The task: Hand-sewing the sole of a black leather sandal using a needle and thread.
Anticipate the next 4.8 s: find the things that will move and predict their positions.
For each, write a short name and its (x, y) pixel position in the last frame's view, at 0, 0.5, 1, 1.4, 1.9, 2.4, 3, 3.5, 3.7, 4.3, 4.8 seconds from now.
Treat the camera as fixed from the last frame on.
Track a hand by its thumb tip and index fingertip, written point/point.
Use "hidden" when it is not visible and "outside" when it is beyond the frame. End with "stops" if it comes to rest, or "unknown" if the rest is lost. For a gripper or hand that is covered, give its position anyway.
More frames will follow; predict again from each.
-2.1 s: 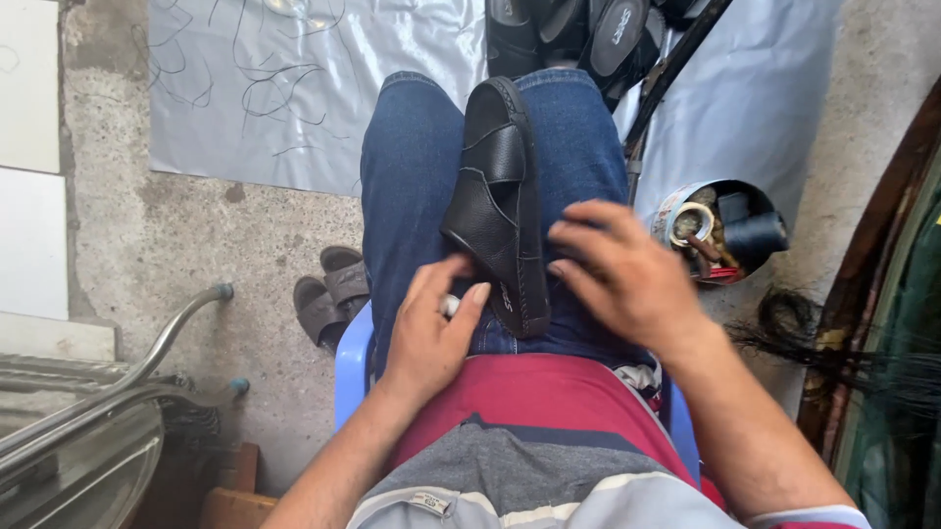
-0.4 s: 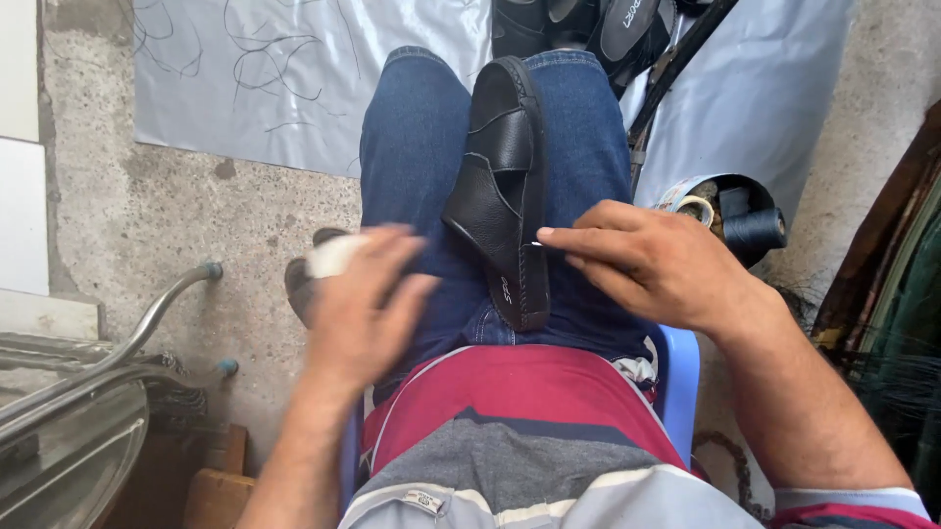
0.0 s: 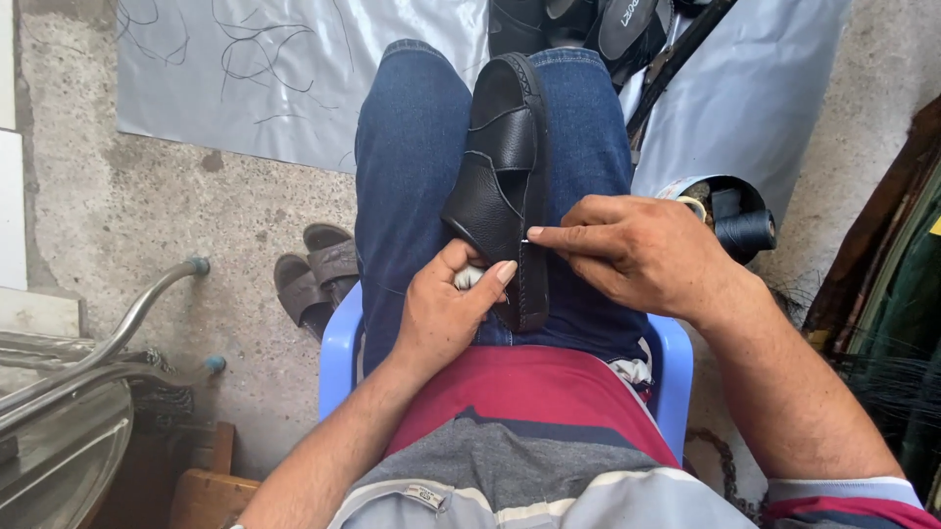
brass-handled sewing awl: (547, 242) (543, 243) (543, 244) (543, 245) (544, 247) (545, 243) (599, 266) (577, 264) (915, 231) (574, 245) (596, 249)
left hand: (510, 267)/(501, 268) (510, 265)/(496, 278) (517, 269)/(497, 283) (494, 278)/(493, 275) (459, 269)/(467, 259) (485, 274)/(469, 275) (522, 267)/(530, 256) (519, 279)/(526, 269) (513, 280)/(521, 271) (460, 312)/(473, 307) (491, 277)/(496, 275)
right hand: (570, 250)/(531, 232) (563, 255)/(530, 232) (548, 261)/(531, 236) (547, 253)/(544, 250) (544, 253)/(541, 247) (568, 263)/(542, 247) (564, 294)/(544, 227) (557, 275)/(567, 265) (574, 277)/(572, 262) (538, 241)/(530, 229) (550, 245)/(546, 237)

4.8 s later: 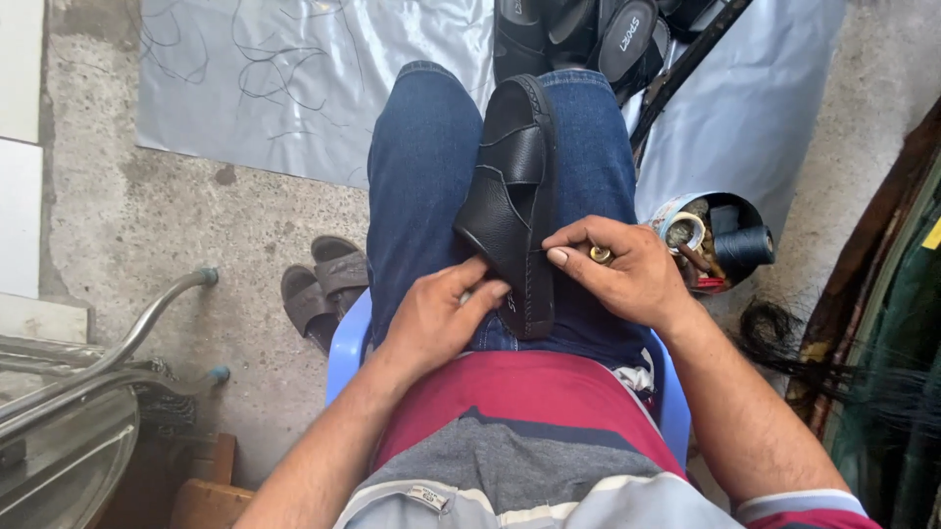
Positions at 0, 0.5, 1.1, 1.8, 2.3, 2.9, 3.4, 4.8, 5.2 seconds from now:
black leather sandal: (509, 200) (509, 192) (508, 193) (508, 190) (511, 189) (509, 181) (520, 179) (514, 197) (514, 196)
brass-handled sewing awl: (598, 253) (609, 284) (555, 244) (554, 240) hidden hidden hidden (567, 240) (565, 241)
left hand: (497, 280)/(501, 279) (367, 280)/(396, 306) (514, 272)/(495, 276) (510, 266)/(502, 283) (526, 268)/(509, 290) (539, 272)/(536, 265) (566, 286)/(565, 258) (493, 268)/(495, 254) (498, 259)/(495, 275)
right hand: (554, 249)/(550, 241) (578, 294)/(565, 268) (580, 249)/(538, 234) (577, 249)/(536, 232) (564, 258)/(542, 233) (569, 247)/(552, 235) (582, 241)/(574, 231) (562, 246)/(551, 236) (557, 245)/(549, 235)

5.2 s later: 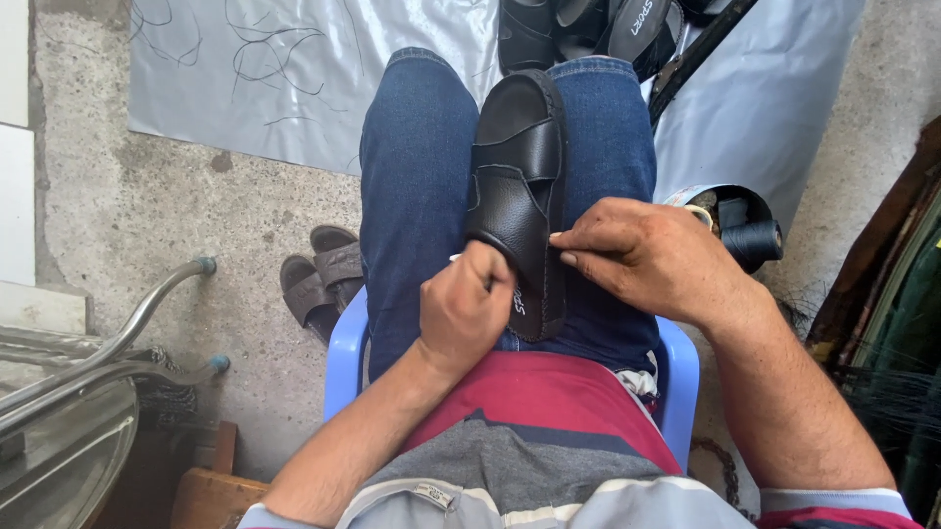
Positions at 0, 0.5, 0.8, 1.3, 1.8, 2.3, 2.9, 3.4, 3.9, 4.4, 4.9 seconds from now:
brass-handled sewing awl: (570, 248) (583, 257) (590, 262) (603, 272) (609, 271) outside (611, 250) (615, 251) (631, 248) (569, 257) (563, 250)
black sewing thread: hidden hidden hidden hidden hidden (591, 258) (560, 252) (554, 250) hidden hidden hidden
left hand: (501, 264)/(498, 281) (491, 292)/(529, 245) (554, 297)/(544, 250) (537, 268)/(544, 260) (528, 290)/(534, 281) (514, 299)/(519, 283) (335, 308)/(357, 329) (506, 281)/(504, 292) (450, 283)/(469, 271) (500, 305)/(487, 259) (523, 274)/(516, 270)
right hand: (562, 253)/(553, 242) (667, 249)/(616, 210) (638, 273)/(588, 238) (559, 270)/(553, 264) (580, 289)/(577, 291) (715, 209)/(733, 187) (573, 247)/(576, 245) (572, 245)/(572, 246) (587, 251)/(580, 230) (585, 266)/(561, 253) (584, 256)/(550, 245)

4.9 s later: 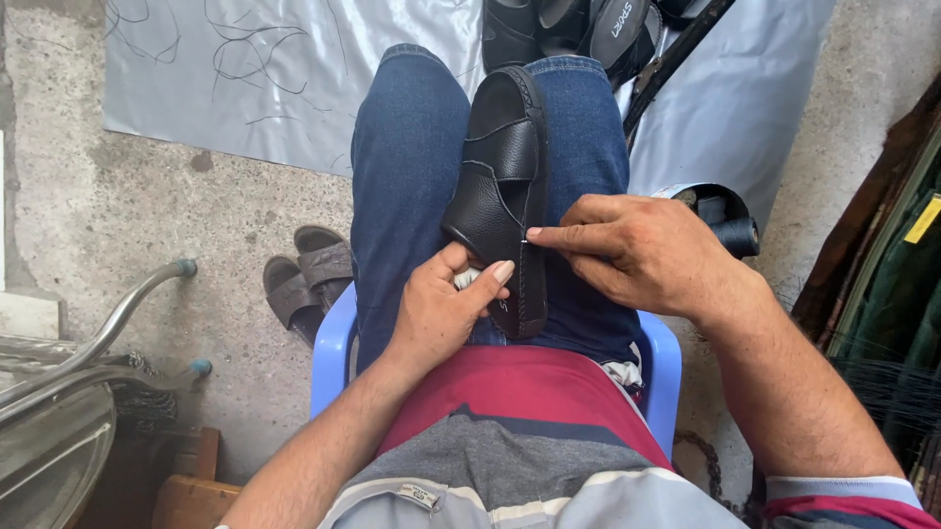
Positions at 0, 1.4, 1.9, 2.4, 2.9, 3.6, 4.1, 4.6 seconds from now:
brass-handled sewing awl: (547, 244) (553, 243) (552, 244) (553, 245) (564, 259) (579, 280) (569, 257) (921, 172)
left hand: (508, 268)/(501, 265) (442, 339)/(453, 329) (466, 272)/(471, 257) (496, 273)/(483, 284) (549, 283)/(536, 226) (527, 255)/(546, 239) (518, 277)/(533, 267) (500, 298)/(489, 272)
right hand: (568, 250)/(534, 239) (553, 250)/(543, 242) (550, 252)/(541, 242) (556, 253)/(540, 240) (626, 264)/(572, 224) (533, 298)/(546, 300) (560, 266)/(560, 247) (912, 151)/outside

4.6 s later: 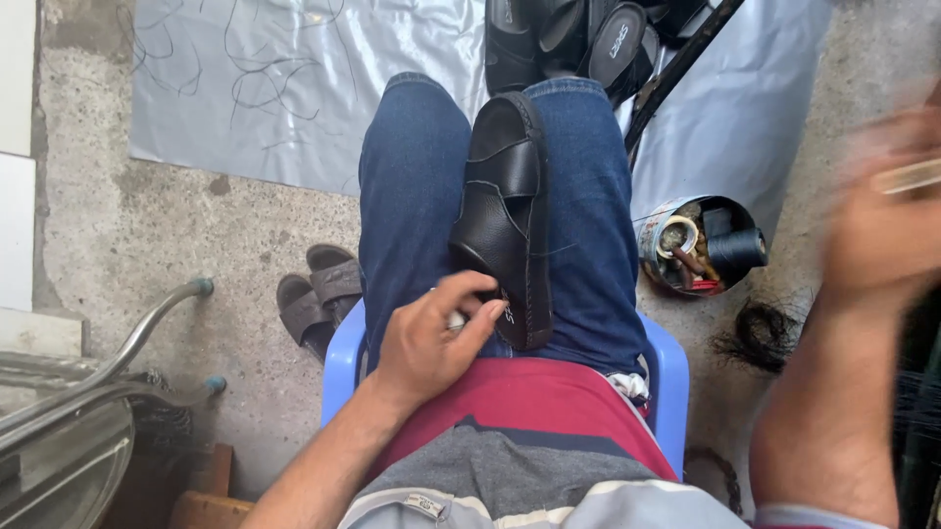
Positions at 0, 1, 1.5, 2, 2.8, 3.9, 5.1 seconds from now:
brass-handled sewing awl: (906, 178) (598, 263) (599, 263) (643, 216) (550, 251) hidden (559, 244)
left hand: (500, 309)/(489, 283) (496, 289)/(495, 297) (479, 286)/(490, 294) (373, 300)/(367, 264) (505, 277)/(501, 279) (515, 282)/(486, 316) (462, 304)/(466, 299)
right hand: (897, 158)/(940, 115) (555, 249)/(541, 243) (557, 255)/(546, 249) (635, 232)/(615, 189) (578, 254)/(533, 242) (554, 265)/(531, 244) (565, 255)/(546, 238)

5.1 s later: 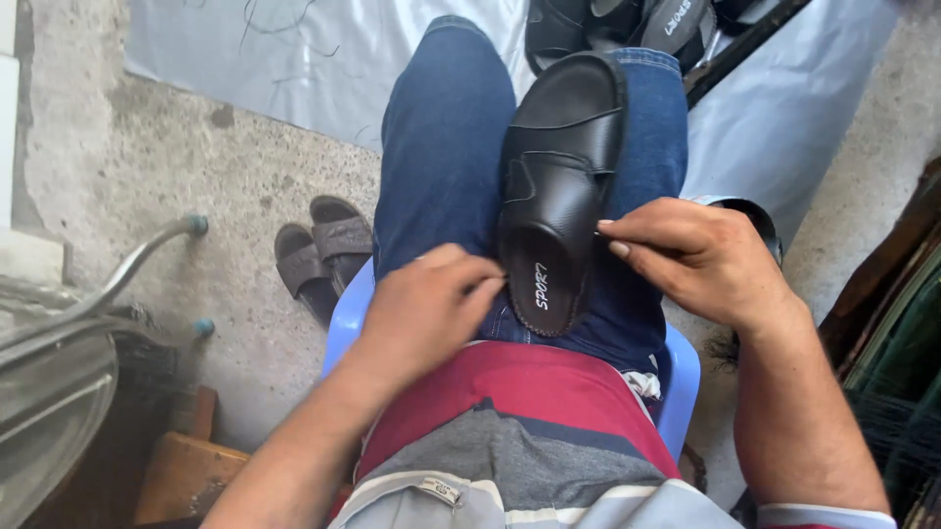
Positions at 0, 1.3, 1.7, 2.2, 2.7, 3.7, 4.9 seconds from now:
black leather sandal: (557, 188) (565, 199) (559, 201) (574, 204) (570, 202) (569, 201) (562, 201)
brass-handled sewing awl: (615, 237) hidden hidden (654, 254) (685, 279) outside (657, 250)
black sewing thread: hidden (628, 245) (615, 245) (597, 245) (633, 251) hidden (592, 245)
left hand: (497, 286)/(500, 280) (515, 276)/(528, 277) (607, 288)/(599, 222) (584, 257)/(592, 246) (590, 283)/(604, 221) (530, 294)/(514, 264) (529, 286)/(512, 260)
right hand: (619, 249)/(601, 228) (715, 250)/(663, 201) (681, 291)/(629, 244) (608, 255)/(603, 244) (630, 270)/(654, 300) (917, 219)/(919, 218) (612, 236)/(612, 234)

